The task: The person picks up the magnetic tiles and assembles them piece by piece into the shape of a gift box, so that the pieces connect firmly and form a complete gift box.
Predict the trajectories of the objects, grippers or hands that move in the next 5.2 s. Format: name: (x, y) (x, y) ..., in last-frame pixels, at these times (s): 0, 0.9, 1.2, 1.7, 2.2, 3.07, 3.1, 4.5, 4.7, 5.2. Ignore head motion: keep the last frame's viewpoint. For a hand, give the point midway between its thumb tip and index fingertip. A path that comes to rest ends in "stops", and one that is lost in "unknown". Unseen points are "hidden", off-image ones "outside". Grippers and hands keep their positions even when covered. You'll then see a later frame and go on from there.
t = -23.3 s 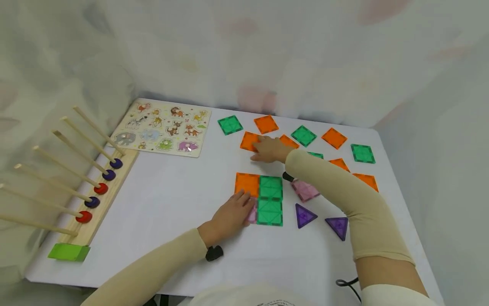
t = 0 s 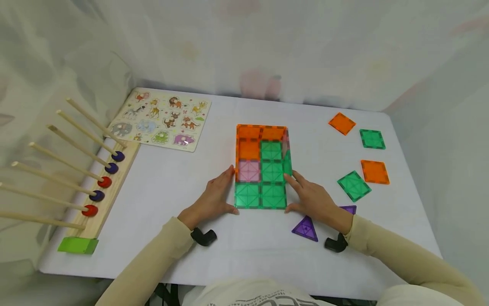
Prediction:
green square magnetic tile: (248, 196) (251, 184) (251, 178) (249, 173) stops
green square magnetic tile: (274, 196) (277, 184) (276, 175) stops
orange square magnetic tile: (342, 123) (342, 123) (342, 123) (342, 123) (336, 119) (290, 112) (283, 113) (251, 130) stops
green square magnetic tile: (355, 186) (355, 186) (355, 186) (355, 186) (355, 186) (355, 186) (355, 186) (355, 186) (355, 186) (338, 178)
left hand: (231, 189) (231, 175) (230, 166) (231, 165) (232, 164) (231, 155) stops
right hand: (281, 194) (291, 173) (296, 162) (330, 138) (328, 118) (279, 110) (271, 110) (322, 157) (347, 185) (334, 181)

